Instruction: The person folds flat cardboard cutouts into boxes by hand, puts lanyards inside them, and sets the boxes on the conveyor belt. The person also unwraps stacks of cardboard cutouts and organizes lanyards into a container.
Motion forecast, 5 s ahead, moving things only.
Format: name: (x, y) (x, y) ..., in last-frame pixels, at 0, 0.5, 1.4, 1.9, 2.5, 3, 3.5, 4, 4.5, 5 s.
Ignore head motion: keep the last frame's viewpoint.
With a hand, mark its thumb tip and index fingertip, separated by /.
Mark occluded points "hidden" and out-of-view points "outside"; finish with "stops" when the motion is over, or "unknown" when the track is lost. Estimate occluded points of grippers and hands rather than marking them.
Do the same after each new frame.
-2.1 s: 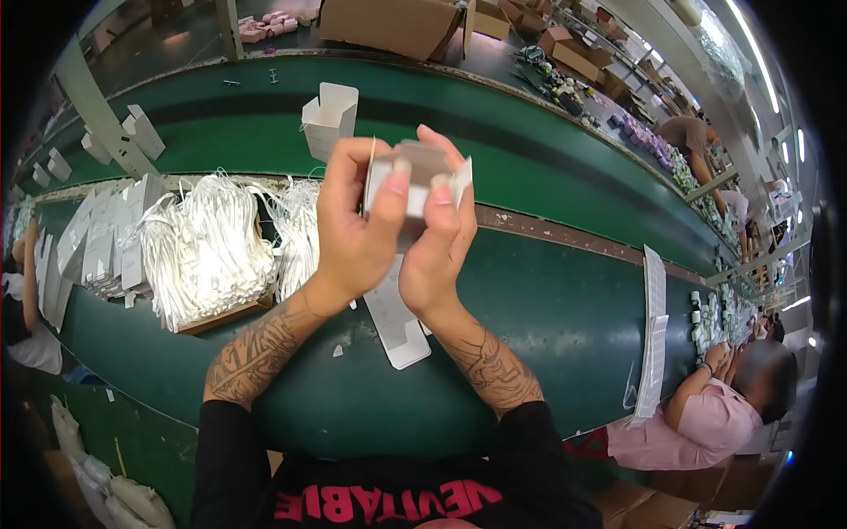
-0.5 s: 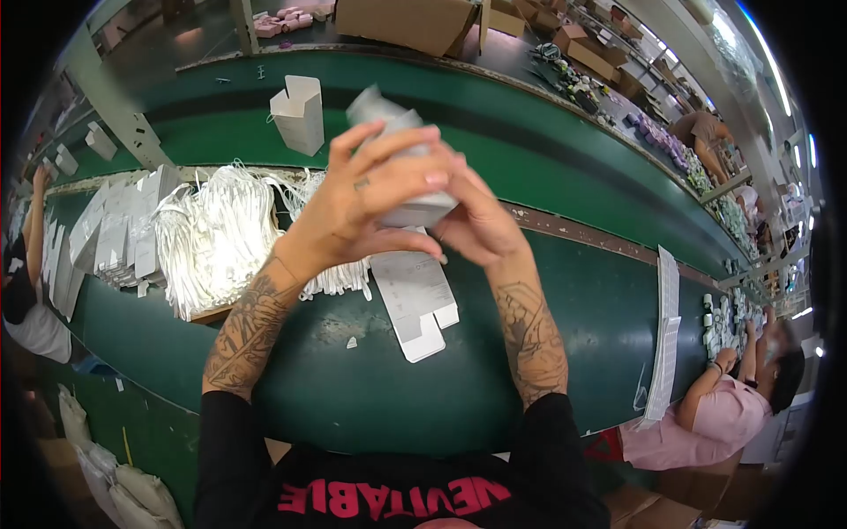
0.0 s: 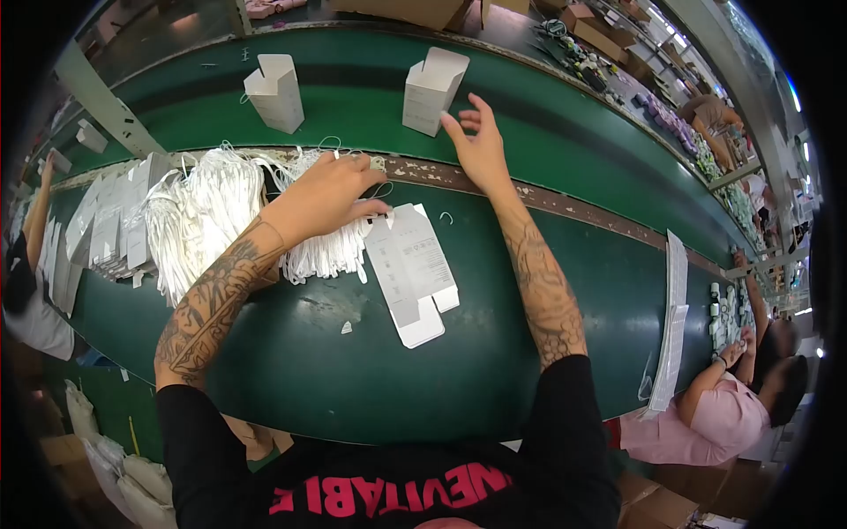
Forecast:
white folding carton: (410, 271) (410, 271) (410, 271) (410, 271) (419, 270) (448, 241) (395, 136) (450, 174) (417, 190) (407, 195)
white lanyard: hidden (398, 103) (403, 34) hidden hidden hidden hidden hidden hidden hidden
left hand: (382, 206)/(379, 182) (396, 44)/(392, 53) outside (350, 56)/(357, 36) (398, 327)/(414, 285) (394, 332)/(404, 298) (430, 170)/(402, 95) (453, 192)/(417, 135) (433, 241)/(419, 162) (422, 232)/(398, 176)
right hand: (444, 123)/(465, 103) (410, 262)/(439, 232) (404, 273)/(438, 226) (410, 263)/(439, 217) (418, 249)/(433, 220) (473, 211)/(471, 218) (480, 126)/(499, 102) (470, 169)/(458, 128) (438, 173)/(441, 104) (445, 158)/(391, 124)

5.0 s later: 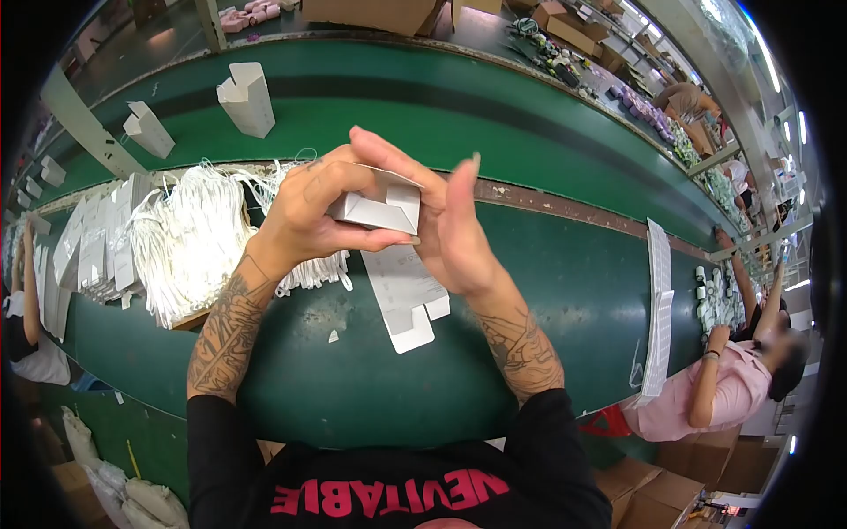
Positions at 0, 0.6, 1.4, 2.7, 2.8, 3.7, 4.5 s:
white folding carton: (380, 205) (385, 206) (231, 103) stops
white folding carton: (404, 294) (404, 294) (404, 294) (442, 267) (446, 263) (335, 297) (342, 229)
left hand: (398, 239)/(372, 186) (401, 253)/(404, 173) (355, 173)/(352, 155) (328, 7)/(323, 11) (337, 29)/(334, 30) (380, 314)/(424, 215) (392, 211)/(371, 152)
right hand: (415, 166)/(362, 135) (441, 147)/(372, 175) (436, 178)/(440, 161) (400, 269)/(423, 226) (405, 265)/(431, 222) (440, 238)/(430, 216) (438, 187)/(427, 121)

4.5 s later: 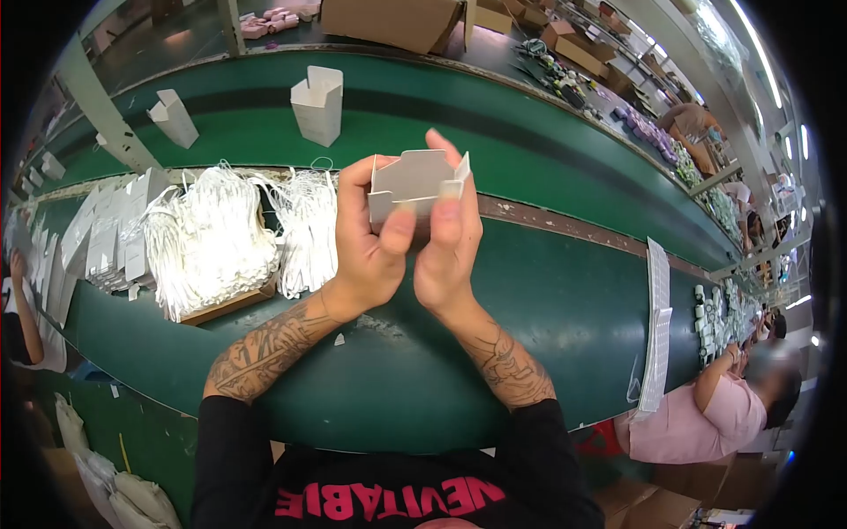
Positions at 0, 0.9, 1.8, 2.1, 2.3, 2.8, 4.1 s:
white folding carton: (417, 189) (394, 226) (397, 185) (440, 124) (348, 107) stops
white lanyard: hidden hidden hidden hidden hidden (334, 178) (366, 98)
left hand: (407, 216)/(389, 163) (427, 268)/(393, 209) (429, 262)/(446, 227) (342, 261)/(349, 245) (302, 183)/(301, 167) (353, 147)/(336, 153) (313, 301)/(315, 283)
right hand: (450, 197)/(441, 137) (422, 216)/(390, 147) (445, 184)/(402, 171) (427, 149)/(443, 122) (424, 150)/(448, 120) (443, 214)/(446, 203) (395, 220)/(417, 198)

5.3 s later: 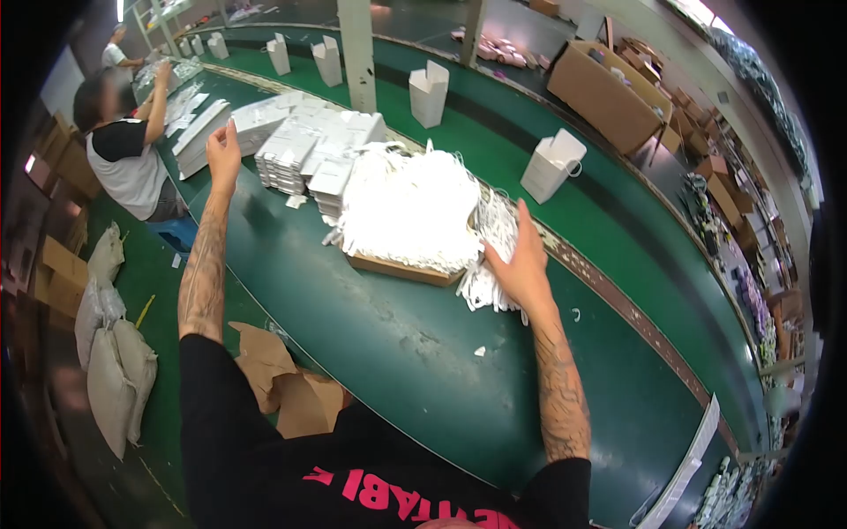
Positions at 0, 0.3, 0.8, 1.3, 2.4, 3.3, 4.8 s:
stack of flat white carton cutouts: (262, 122) (262, 122) (246, 154) (210, 230) (456, 338) (496, 428) (544, 526)
clear plastic wrap band: hidden hidden hidden (210, 231) (511, 383) (552, 499) outside
left hand: (232, 123)/(225, 128) (252, 102)/(240, 95) (266, 131)/(239, 131) (215, 209)/(204, 211) (409, 340)/(453, 297) (487, 372)/(544, 377) (565, 482)/(560, 506)
right hand: (487, 247)/(524, 203) (578, 323)/(599, 295) (583, 348)/(587, 336) (588, 348)/(591, 336) (523, 412)/(540, 415) (565, 498)/(558, 508) outside

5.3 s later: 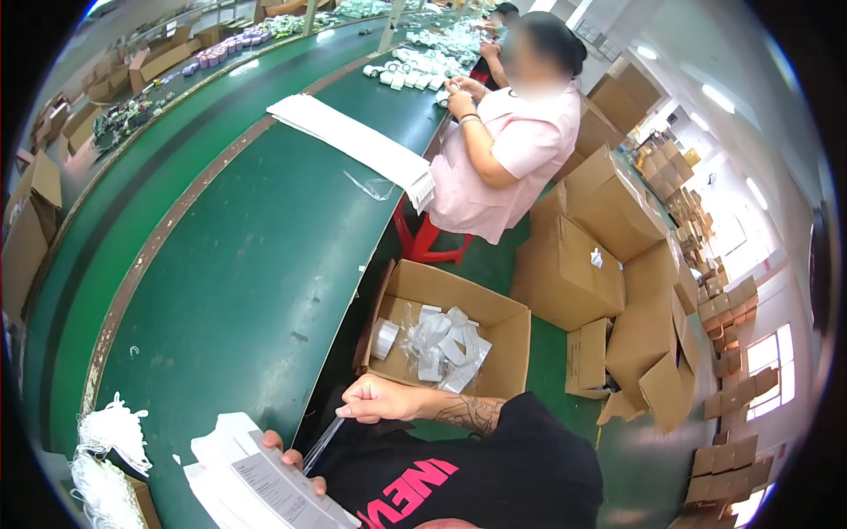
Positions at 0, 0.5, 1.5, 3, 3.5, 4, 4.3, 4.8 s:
stack of flat white carton cutouts: (258, 483) (279, 481) (443, 317) (202, 413) (137, 435) (148, 448) (142, 450) (148, 416)
left hand: (218, 470)/(240, 436) (214, 481)/(218, 428) (439, 348)/(407, 352) (167, 467)/(159, 383) (136, 426)/(129, 405) (177, 441)/(127, 429) (180, 454)/(179, 483) (263, 514)/(257, 502)
right hand: (340, 411)/(374, 408) (345, 494)/(313, 412) (433, 362)/(427, 329) (276, 447)/(209, 362) (158, 434)/(140, 393) (185, 412)/(139, 402) (160, 385)/(134, 337) (166, 390)/(154, 373)

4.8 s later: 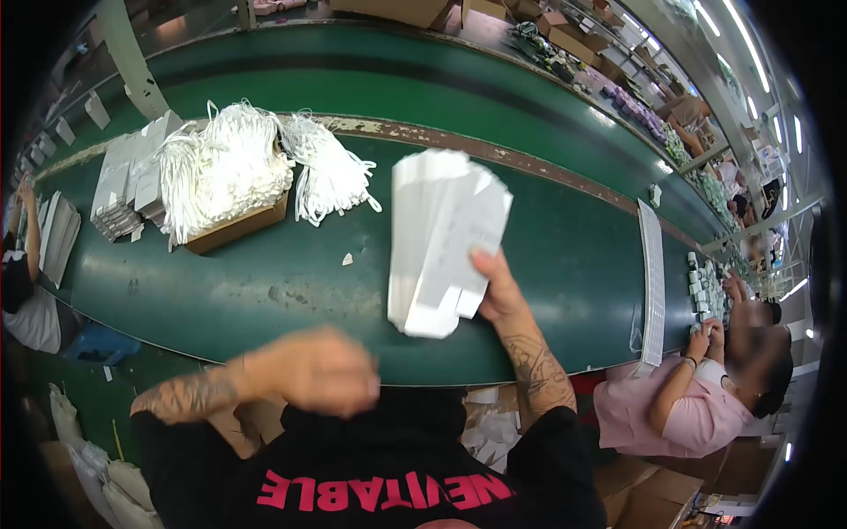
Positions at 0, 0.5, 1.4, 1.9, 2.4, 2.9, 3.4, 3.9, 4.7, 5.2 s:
stack of flat white carton cutouts: (443, 241) (460, 221) (466, 225) (423, 208) (429, 201) stops
shallow brown cardboard box: (240, 225) (240, 225) (240, 225) (240, 225) (240, 225) (244, 230) (279, 203) (511, 295) (545, 233) (626, 254)
large bunch of white lanyards: (222, 169) (222, 169) (222, 169) (222, 169) (222, 169) (222, 169) (205, 184) (522, 170) (525, 247) (525, 247)
left hand: (362, 391)/(377, 383) (371, 338)/(366, 331) (386, 422)/(376, 406) (295, 434)/(287, 428) (175, 228)/(170, 216) (194, 222)/(178, 202) (202, 276)/(180, 237) (427, 235)/(451, 145) (539, 287)/(519, 234) (644, 359)/(673, 272)
right hand: (471, 253)/(453, 221) (484, 230)/(478, 201) (496, 228)/(481, 206) (442, 208)/(448, 186) (259, 152)/(271, 132) (231, 166)/(267, 128) (239, 119)/(226, 150) (603, 194)/(542, 166) (583, 233)/(587, 230) (662, 248)/(643, 237)

